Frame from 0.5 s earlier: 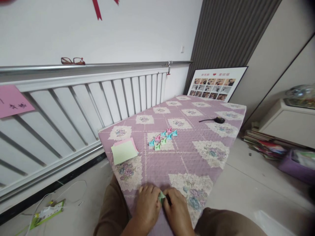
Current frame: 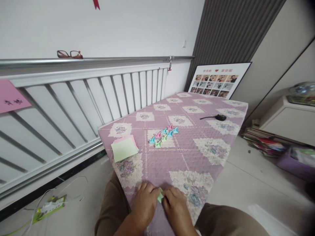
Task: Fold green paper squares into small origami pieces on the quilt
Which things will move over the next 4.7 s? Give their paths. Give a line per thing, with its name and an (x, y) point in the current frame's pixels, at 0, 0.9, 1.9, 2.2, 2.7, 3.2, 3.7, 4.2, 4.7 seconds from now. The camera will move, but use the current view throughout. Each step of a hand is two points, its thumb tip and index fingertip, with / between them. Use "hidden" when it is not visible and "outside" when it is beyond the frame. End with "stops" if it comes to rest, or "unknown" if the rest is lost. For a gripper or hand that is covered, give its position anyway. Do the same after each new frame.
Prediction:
left hand: (158, 193)/(161, 192) (153, 195)/(154, 197) (157, 206)/(162, 200) (159, 207)/(162, 200) (158, 204)/(161, 199) (154, 199)/(159, 197) (158, 199)/(160, 198) (158, 197)/(158, 200) (157, 194)/(156, 196)
right hand: (167, 196)/(162, 197) (165, 199)/(158, 197) (166, 202)/(160, 199) (161, 191)/(163, 178) (162, 183)/(163, 173) (163, 203)/(157, 193) (162, 201)/(158, 194) (164, 199)/(161, 199) (163, 195)/(164, 200)

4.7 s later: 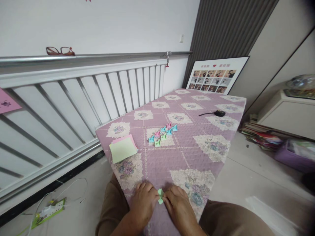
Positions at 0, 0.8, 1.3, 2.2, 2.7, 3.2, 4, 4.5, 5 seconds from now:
small green origami piece: (160, 196) (160, 196) (160, 196) (160, 196) (161, 194) (159, 195) (159, 196) (163, 196) (158, 204)
left hand: (158, 195)/(157, 197) (156, 192)/(156, 196) (156, 189)/(156, 193) (157, 190)/(155, 190) (156, 190)/(155, 191) (155, 190)/(154, 191) (154, 194)/(159, 193) (160, 191)/(160, 195) (154, 198)/(155, 202)
right hand: (164, 196)/(165, 201) (164, 193)/(165, 198) (164, 191)/(166, 197) (163, 190)/(166, 194) (166, 192)/(167, 193) (163, 197)/(159, 195) (162, 202)/(158, 193) (165, 198)/(161, 196) (163, 200)/(160, 201)

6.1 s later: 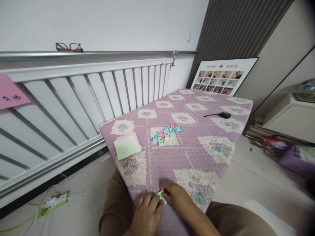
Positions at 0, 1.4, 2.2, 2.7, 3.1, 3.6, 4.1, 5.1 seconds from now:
small green origami piece: (162, 196) (162, 200) (162, 202) (162, 203) (163, 201) (163, 202) (162, 200) (165, 197)
left hand: (162, 206)/(164, 201) (158, 193)/(160, 196) (161, 200)/(158, 201) (159, 206)/(163, 199) (160, 208)/(163, 199) (161, 207)/(163, 198) (161, 209)/(163, 201) (158, 195)/(162, 195)
right hand: (166, 194)/(162, 193) (167, 196)/(166, 200) (166, 201)/(163, 202) (167, 205)/(162, 201) (167, 195)/(169, 194) (168, 195)/(168, 189) (169, 198)/(168, 189) (172, 201)/(170, 200)

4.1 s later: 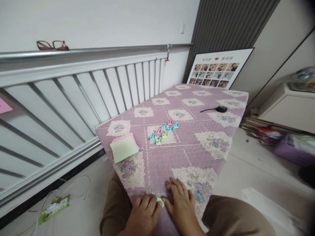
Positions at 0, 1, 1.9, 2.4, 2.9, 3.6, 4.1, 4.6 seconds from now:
small green origami piece: (160, 202) (163, 199) (160, 191) (161, 182) (165, 175) (167, 178) (167, 180) (165, 180)
left hand: (160, 212)/(161, 203) (156, 197)/(161, 196) (155, 189)/(158, 191) (157, 181)/(159, 185) (154, 177)/(156, 177) (158, 182)/(160, 180) (162, 183)/(166, 184) unknown
right hand: (168, 198)/(167, 189) (171, 203)/(169, 201) (164, 187)/(163, 193) (167, 179)/(167, 184) (172, 172)/(173, 177) (174, 175)/(175, 179) (170, 179)/(167, 180) (171, 180)/(165, 178)

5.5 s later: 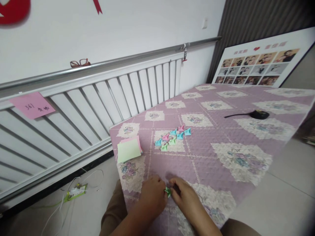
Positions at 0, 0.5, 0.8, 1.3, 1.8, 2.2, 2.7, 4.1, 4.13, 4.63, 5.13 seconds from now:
small green origami piece: (168, 191) (169, 192) (169, 193) (169, 192) (166, 190) (170, 178) (174, 156) (175, 151) (175, 150) (174, 146) (193, 131)
left hand: (165, 191)/(165, 190) (166, 188)/(166, 190) (165, 191)/(165, 190) (164, 190)/(164, 191) (155, 195)/(157, 192) (159, 181)/(161, 182) (166, 160)/(167, 160) (158, 167)/(160, 162) (157, 167)/(160, 161) (156, 168)/(160, 162) (157, 170)/(160, 163)
right hand: (173, 189)/(170, 185) (174, 187)/(172, 188) (174, 187)/(173, 188) (174, 187)/(173, 188) (180, 182)/(179, 184) (183, 179)/(181, 180) (183, 179)/(181, 181) (176, 161)/(174, 161) (175, 160)/(173, 159) (173, 155)/(172, 158) (191, 137)/(191, 139)

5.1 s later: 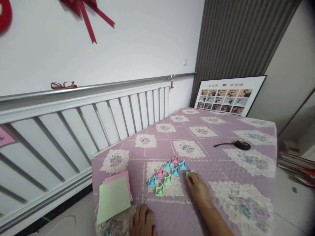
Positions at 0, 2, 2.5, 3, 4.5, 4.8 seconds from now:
light green paper square: (114, 199) (111, 192) (109, 189) (110, 194) outside outside
left hand: (149, 231)/(153, 214) (114, 206)/(118, 200) (110, 200)/(114, 200) (110, 205)/(116, 202) outside outside

